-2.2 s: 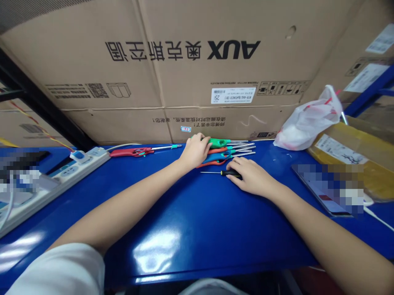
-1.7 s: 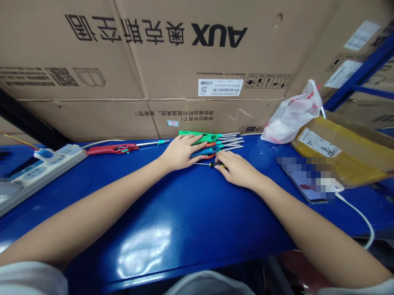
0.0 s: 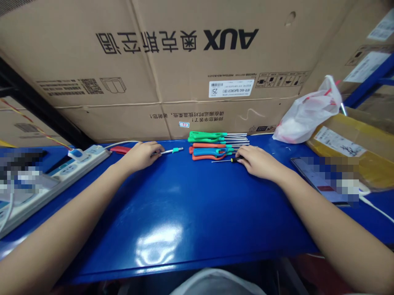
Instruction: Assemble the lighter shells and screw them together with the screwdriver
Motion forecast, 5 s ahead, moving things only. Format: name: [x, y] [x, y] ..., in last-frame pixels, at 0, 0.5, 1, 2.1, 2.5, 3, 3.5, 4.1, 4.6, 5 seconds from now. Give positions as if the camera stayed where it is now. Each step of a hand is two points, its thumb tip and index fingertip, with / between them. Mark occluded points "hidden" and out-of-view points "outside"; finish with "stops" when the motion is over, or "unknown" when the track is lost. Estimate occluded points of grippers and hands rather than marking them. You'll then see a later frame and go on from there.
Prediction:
dark red lighter shell half: [126, 150] [199, 186] [203, 190] [207, 180] [206, 179] [206, 179] [206, 179] [206, 179] [206, 179] [208, 175]
orange-red lighter shell half: [156, 168] [200, 194] [209, 202] [206, 206] [203, 199] [206, 193] [206, 196] stops
teal plastic trigger: [165, 167] [202, 194] [219, 211] [218, 219] stops
metal nozzle tube with wires: [169, 152] [240, 210] [256, 211] [256, 215] [229, 196] [226, 182] [232, 189] [238, 185] [239, 184] [237, 181]
clear lighter fuel tank: hidden hidden hidden [199, 198] [198, 197] [195, 191] [196, 192] [197, 192] [195, 190] [198, 193]
left hand: [160, 153]/[163, 154] [197, 199]/[210, 175] [191, 196]/[198, 186] [197, 211]/[203, 198] [199, 206]/[199, 194] [203, 200]/[203, 193] [201, 194]/[206, 191] [204, 193]/[210, 185] [201, 192]/[206, 189] [202, 202]/[210, 190]
right hand: [238, 159]/[236, 160] [230, 165]/[230, 166] [227, 188]/[230, 194] [222, 193]/[228, 189] [223, 196]/[226, 197] [224, 180]/[227, 183] [220, 190]/[217, 189] [215, 193]/[216, 195] [218, 194]/[218, 196] [218, 180]/[215, 173]

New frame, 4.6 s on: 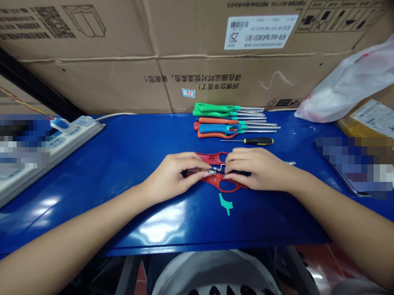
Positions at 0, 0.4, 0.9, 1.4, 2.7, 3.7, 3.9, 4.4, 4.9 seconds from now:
dark red lighter shell half: [215, 158] [217, 155] [227, 136] [218, 183] [222, 191] [222, 191] [221, 191] stops
orange-red lighter shell half: [215, 181] [216, 181] [209, 165] [208, 159] [208, 159] [206, 151] stops
teal plastic trigger: [226, 204] [226, 204] [226, 204] [226, 204] [226, 204] [226, 204] [231, 170] [236, 173] [237, 175]
metal nozzle tube with wires: [262, 168] [261, 165] [261, 165] [261, 165] [252, 154] [252, 164] [235, 161] stops
clear lighter fuel tank: [201, 171] [203, 174] [198, 163] [196, 160] [201, 170] [206, 169] [206, 169] [206, 169] [202, 170]
left hand: [209, 174]/[214, 171] [208, 185]/[218, 172] [205, 169]/[208, 157] [203, 162]/[204, 159] [196, 163]/[201, 162] [213, 199]/[212, 184] [212, 204]/[211, 190] [210, 193]/[207, 181] [201, 172]/[202, 170]
right hand: [227, 177]/[227, 178] [228, 161]/[224, 153] [238, 140]/[246, 141] [230, 196]/[222, 190] [245, 153]/[242, 152] [236, 163]/[238, 165] [236, 173]/[237, 175] [242, 178]/[232, 170] [242, 178]/[236, 177]

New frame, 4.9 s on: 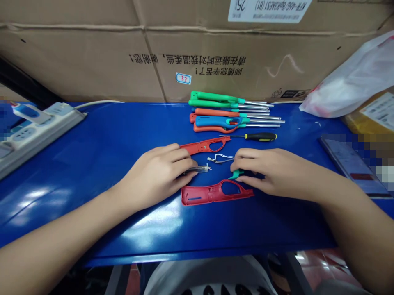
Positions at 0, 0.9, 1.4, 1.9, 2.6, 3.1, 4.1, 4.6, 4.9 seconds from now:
metal nozzle tube with wires: [237, 159] [253, 160] [249, 180] [265, 189] [265, 188] [257, 189] [260, 187] stops
left hand: [196, 171]/[197, 169] [204, 199]/[206, 188] [211, 183]/[212, 188] [208, 186]/[213, 182] [207, 186]/[211, 182] [206, 186]/[207, 182] [206, 189]/[207, 184] stops
right hand: [242, 178]/[234, 177] [239, 157]/[238, 159] [238, 181]/[237, 185] [251, 189]/[250, 187] [254, 192]/[258, 192] [242, 191]/[241, 198] [254, 188]/[256, 193] [248, 187]/[251, 193] [250, 183]/[252, 191]

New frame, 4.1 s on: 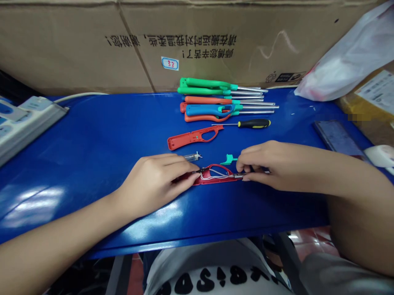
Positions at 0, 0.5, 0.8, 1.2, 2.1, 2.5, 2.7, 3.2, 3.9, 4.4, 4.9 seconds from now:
right hand: [247, 175]/[249, 180] [240, 174]/[243, 180] [243, 170]/[244, 178] [234, 179]/[233, 181] [229, 193]/[218, 186] [232, 193]/[225, 193] [231, 186]/[228, 193] [235, 166]/[226, 161] [226, 163]/[218, 153] [222, 162]/[220, 151] [224, 172]/[217, 167]

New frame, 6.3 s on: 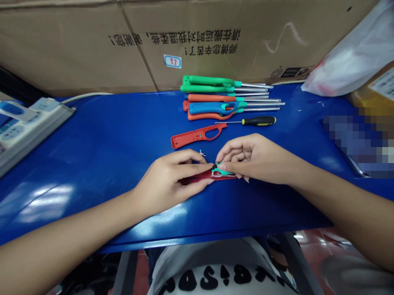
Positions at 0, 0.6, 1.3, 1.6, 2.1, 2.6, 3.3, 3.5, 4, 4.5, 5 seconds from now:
left hand: [209, 180]/[217, 168] [209, 181]/[220, 168] [205, 183]/[214, 169] [203, 183]/[212, 169] [205, 183]/[210, 171] [203, 180]/[208, 175] [202, 181]/[207, 175] [202, 182]/[206, 176] stops
right hand: [220, 171]/[219, 165] [220, 171]/[225, 167] [238, 176]/[238, 182] [241, 174]/[241, 178] [238, 174]/[238, 179] [233, 177]/[232, 178] [231, 180]/[235, 180] [236, 178]/[238, 182] [237, 182]/[239, 188] [240, 181]/[239, 188] [245, 175]/[244, 182]

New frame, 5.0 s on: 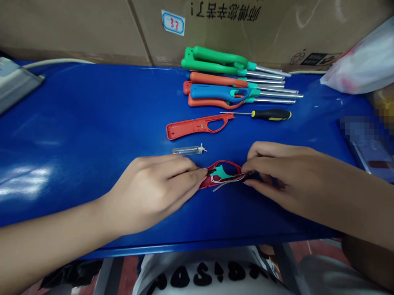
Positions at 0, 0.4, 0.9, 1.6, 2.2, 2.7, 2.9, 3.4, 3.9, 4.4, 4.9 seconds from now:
dark red lighter shell half: [206, 179] [207, 180] [206, 181] [207, 181] [210, 175] [210, 175] [209, 170] stops
metal nozzle tube with wires: [265, 177] [260, 181] [261, 178] [261, 174] [266, 177] [270, 178] [272, 179] [274, 167] [260, 168] [260, 167] [272, 168]
left hand: [201, 183]/[205, 179] [201, 185]/[204, 179] [202, 185]/[206, 181] [204, 186]/[205, 179] [205, 186]/[212, 171] [205, 184]/[217, 166] [198, 180]/[211, 166] [195, 178]/[210, 164] stops
right hand: [251, 177]/[248, 184] [247, 182]/[245, 187] [243, 183]/[234, 186] [234, 173]/[232, 184] [229, 171]/[232, 173] [228, 165]/[236, 167] [249, 169]/[252, 165] [263, 166]/[255, 171] [259, 166]/[251, 173] [256, 168]/[249, 175] [254, 164]/[251, 175]

